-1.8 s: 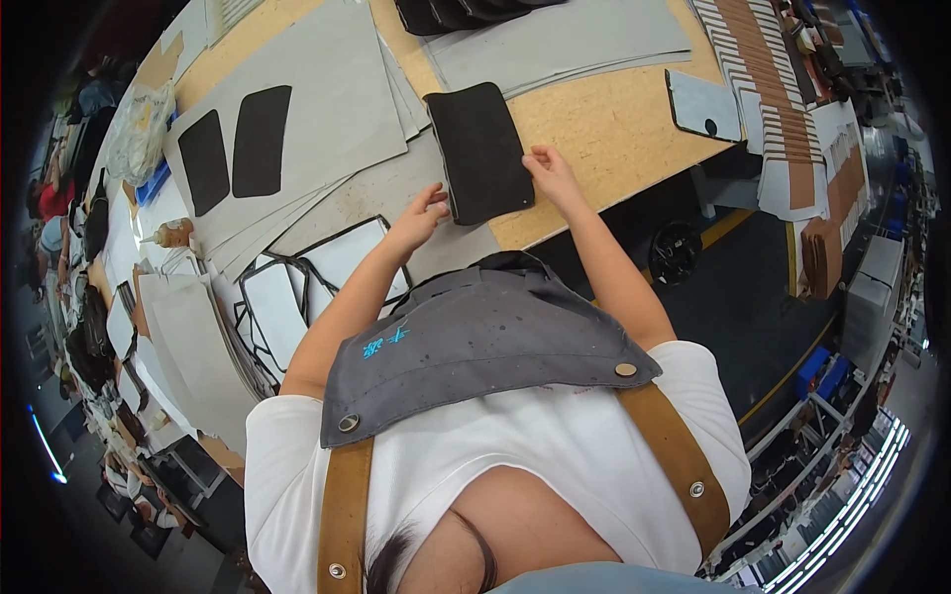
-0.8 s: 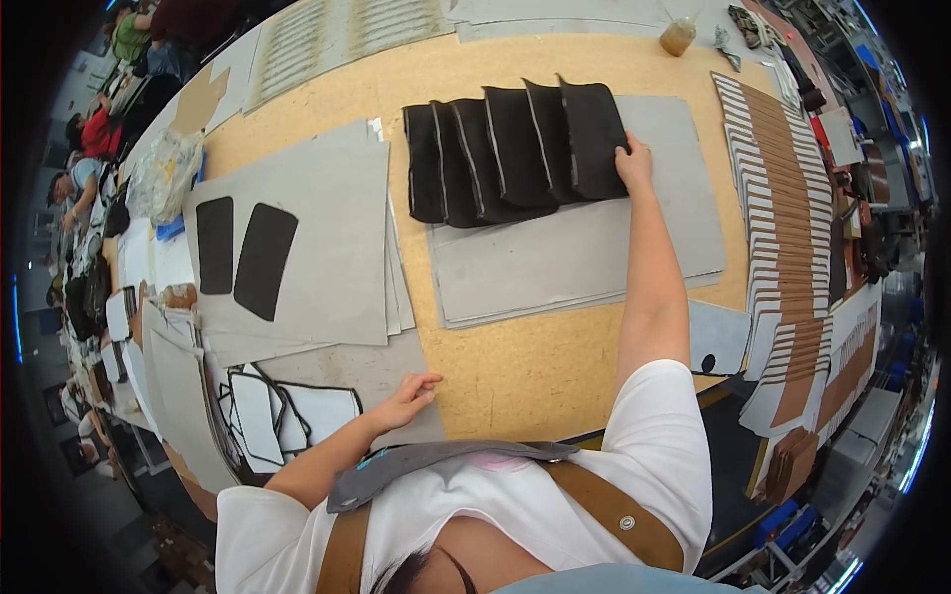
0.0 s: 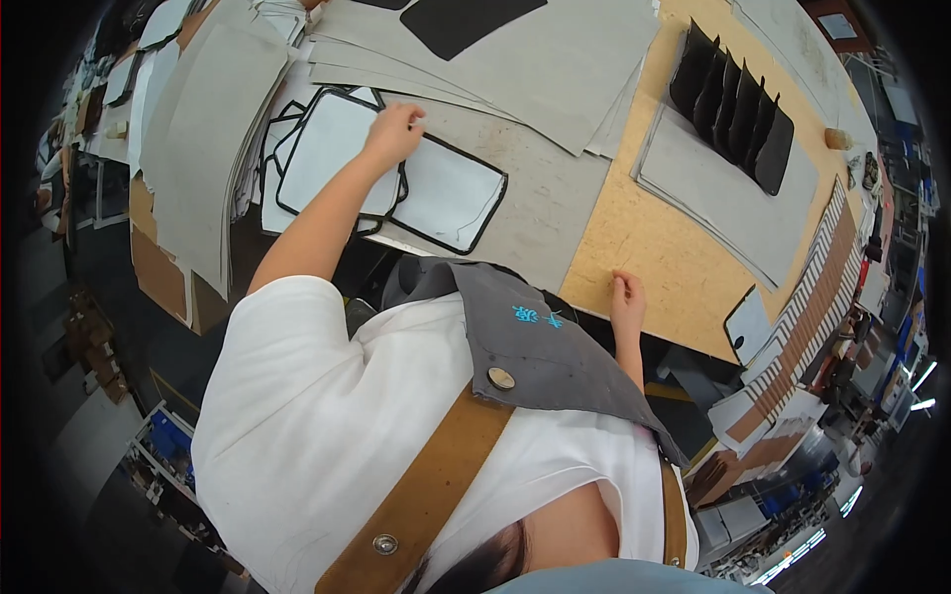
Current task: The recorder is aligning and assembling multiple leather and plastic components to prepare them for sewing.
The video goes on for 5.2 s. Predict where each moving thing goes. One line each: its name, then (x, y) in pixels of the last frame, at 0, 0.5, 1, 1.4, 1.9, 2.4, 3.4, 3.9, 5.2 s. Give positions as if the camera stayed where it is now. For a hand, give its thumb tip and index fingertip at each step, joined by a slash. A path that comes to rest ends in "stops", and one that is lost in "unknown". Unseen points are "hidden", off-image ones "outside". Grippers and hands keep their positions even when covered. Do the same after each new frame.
white panel with black border: (450, 193) (443, 192) (612, 199) (573, 205) (573, 207) (578, 193) (547, 217) stops
black leather piece with grey backing: (464, 19) (464, 19) (464, 19) (464, 19) (464, 19) (464, 19) (479, 6) (481, 27) (532, 102)
left hand: (422, 129)/(422, 116) (409, 189)/(413, 172) (459, 164)/(465, 150) (484, 184)/(495, 170) (504, 190)/(530, 177) (515, 198)/(528, 187) (456, 39)/(447, 20) (450, 23)/(435, 20) (507, 58)/(500, 9)
right hand: (618, 278)/(615, 273) (500, 174)/(510, 152) (590, 242)/(592, 238) (540, 210)/(543, 212) (535, 220)/(536, 227) (567, 208)/(573, 206) (553, 373)/(562, 366) (565, 322)/(566, 318) (571, 113)/(569, 88)

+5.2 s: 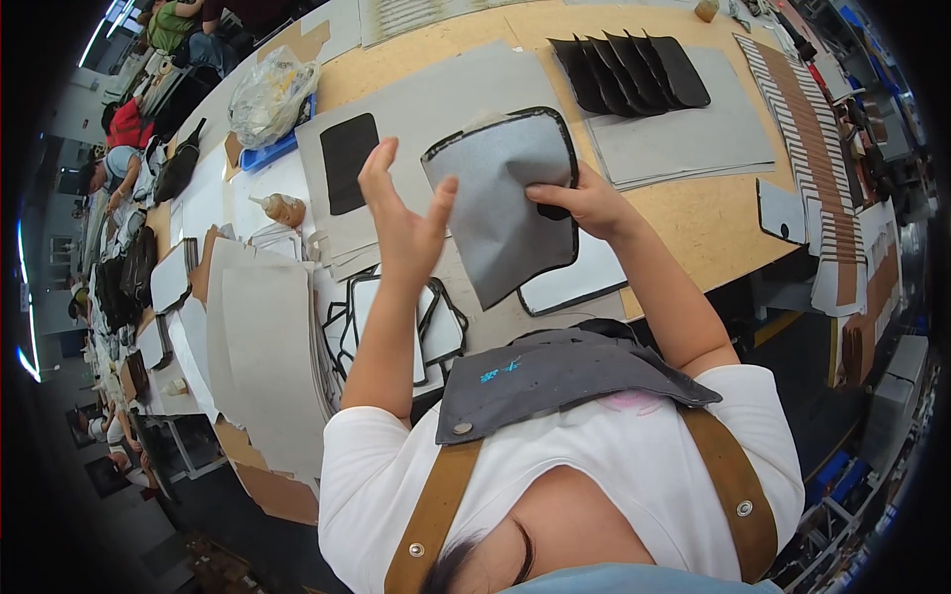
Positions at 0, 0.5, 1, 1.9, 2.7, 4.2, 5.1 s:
black leather piece with grey backing: (501, 200) (545, 251) (552, 290) (550, 217) (526, 240) (587, 294) (574, 236)
left hand: (465, 184)/(436, 155) (518, 221)/(519, 202) (525, 210)/(531, 219) (468, 167)/(503, 160) (408, 193)/(439, 179) (569, 239)/(563, 231) (545, 175)/(553, 188)
right hand: (529, 188)/(516, 171) (569, 195)/(563, 162) (566, 225)/(569, 220) (669, 305)/(671, 299) (598, 236)/(586, 221) (577, 235)/(581, 230) (619, 285)/(572, 292)

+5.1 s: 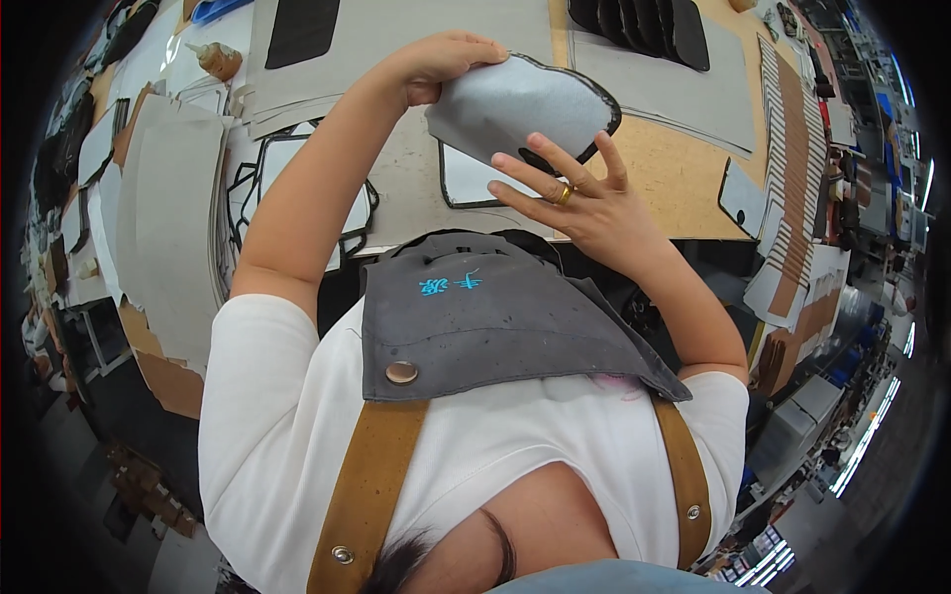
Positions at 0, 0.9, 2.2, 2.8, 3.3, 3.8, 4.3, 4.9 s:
black leather piece with grey backing: (523, 113) (520, 181) (517, 173) stops
left hand: (509, 53)/(513, 70) (453, 172)/(453, 169) (460, 174)/(456, 154) (445, 173)/(445, 154) (463, 183)/(467, 152) (464, 177)/(463, 147) (458, 171)/(470, 139) (487, 175)/(497, 147)
right hand: (559, 190)/(503, 179) (537, 142)/(545, 149) (540, 143)/(550, 148) (537, 144)/(542, 149) (532, 141)/(538, 149) (530, 142)/(538, 150) stops

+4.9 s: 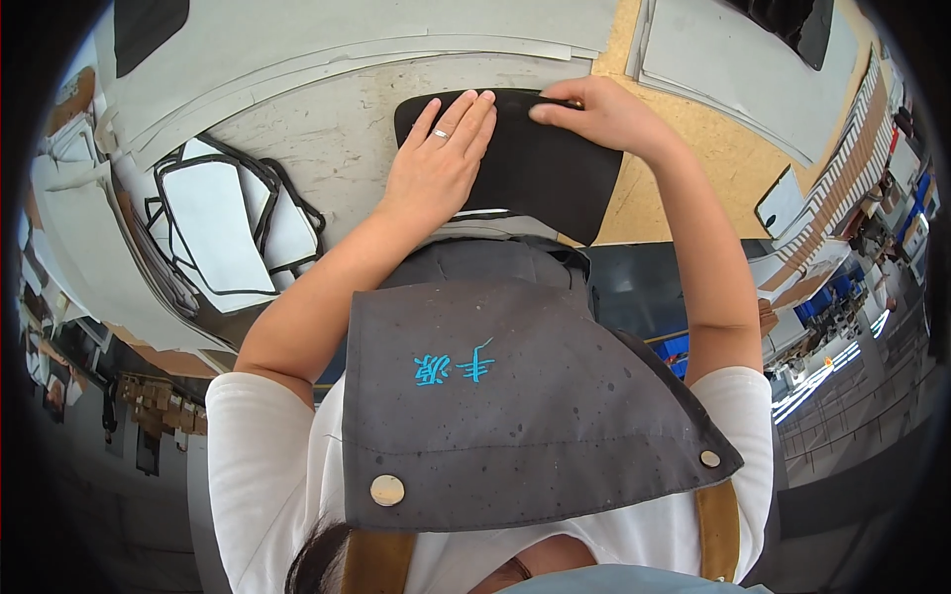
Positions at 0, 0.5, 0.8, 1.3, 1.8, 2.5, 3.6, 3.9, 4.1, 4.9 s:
black leather piece with grey backing: (513, 160) (510, 151) (509, 151) (512, 152) (500, 145) (510, 143) (511, 144) (505, 144) stops
left hand: (473, 150)/(491, 110) (485, 144)/(505, 100) (489, 141)/(514, 100) (499, 137)/(521, 98) (537, 151)/(560, 111) (542, 137)/(577, 102) (539, 138)/(577, 109) (536, 143)/(573, 111) (544, 151)/(576, 113) (496, 128)/(508, 78)
right hand: (538, 118)/(551, 114) (589, 119)/(586, 118) (584, 108)/(581, 109) (576, 111)/(578, 109) (583, 132)/(591, 131) (592, 113)/(588, 125) (573, 143)/(564, 150) (569, 138)/(563, 148) (570, 137)/(564, 148) (584, 135)/(580, 152)

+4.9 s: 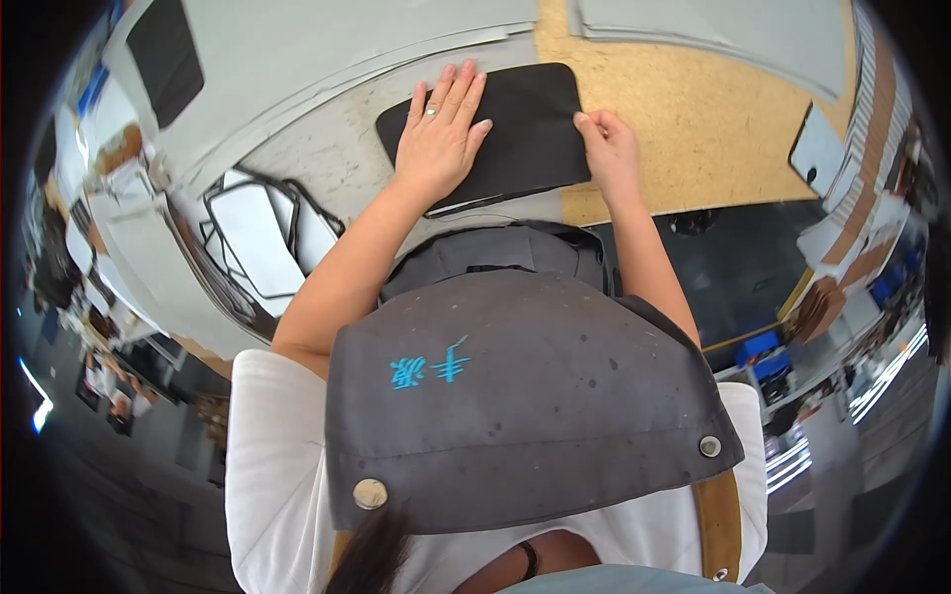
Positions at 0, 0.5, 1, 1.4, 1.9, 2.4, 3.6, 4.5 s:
white panel with black border: (475, 203) (475, 203) (475, 203) (475, 203) (475, 203) (475, 203) (475, 203) (467, 58)
black leather piece with grey backing: (493, 137) (516, 124) (497, 131) (489, 138) (486, 135) (490, 136) (506, 105) (470, 119)
left hand: (482, 122)/(480, 74) (374, 169)/(363, 138) (417, 188)/(416, 152) (392, 175)/(396, 141) (501, 130)/(538, 108) (500, 96)/(520, 84) (407, 158)/(392, 123) (405, 141)/(409, 119)
right hand: (576, 113)/(578, 131) (602, 106)/(602, 120) (598, 107)/(597, 122) (577, 112)/(582, 124) (554, 119)/(556, 130) (548, 114)/(552, 126) (589, 90)/(589, 100) (512, 96)/(499, 83)

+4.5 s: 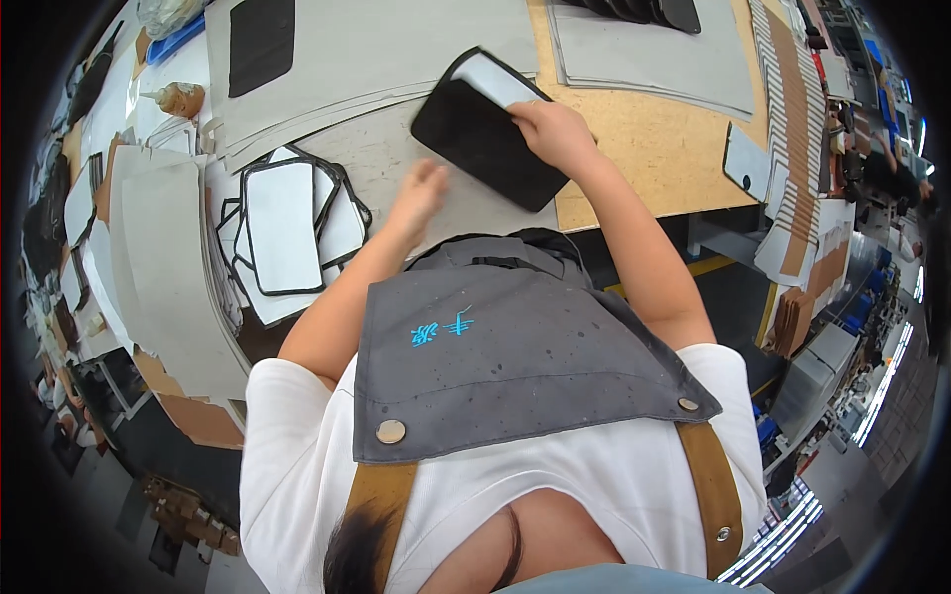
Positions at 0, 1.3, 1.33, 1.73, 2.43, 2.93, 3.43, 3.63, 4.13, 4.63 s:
white panel with black border: (495, 92) (485, 142) (485, 142) (481, 150) (458, 138) (466, 156) (472, 173) (470, 175) (470, 174) (463, 172)
black leather piece with grey backing: (490, 141) (470, 188) (471, 189) (483, 208) (498, 182) (501, 210) (499, 220) stops
left hand: (437, 158)/(437, 149) (393, 181)/(405, 157) (400, 189)/(412, 165) (420, 206)/(433, 173) (440, 187)/(449, 180) (444, 209)/(435, 195) (441, 214)/(439, 194) (442, 203)/(438, 182) (444, 188)/(443, 180) (440, 212)/(429, 197)
right hand: (522, 123)/(512, 115) (494, 180)/(477, 174) (493, 180)/(477, 174) (480, 196)/(447, 186) (486, 156)/(484, 144) (479, 183)/(481, 177) (473, 191)/(478, 188) (475, 192)/(480, 192) (475, 190)/(481, 190) (471, 185)/(481, 185)

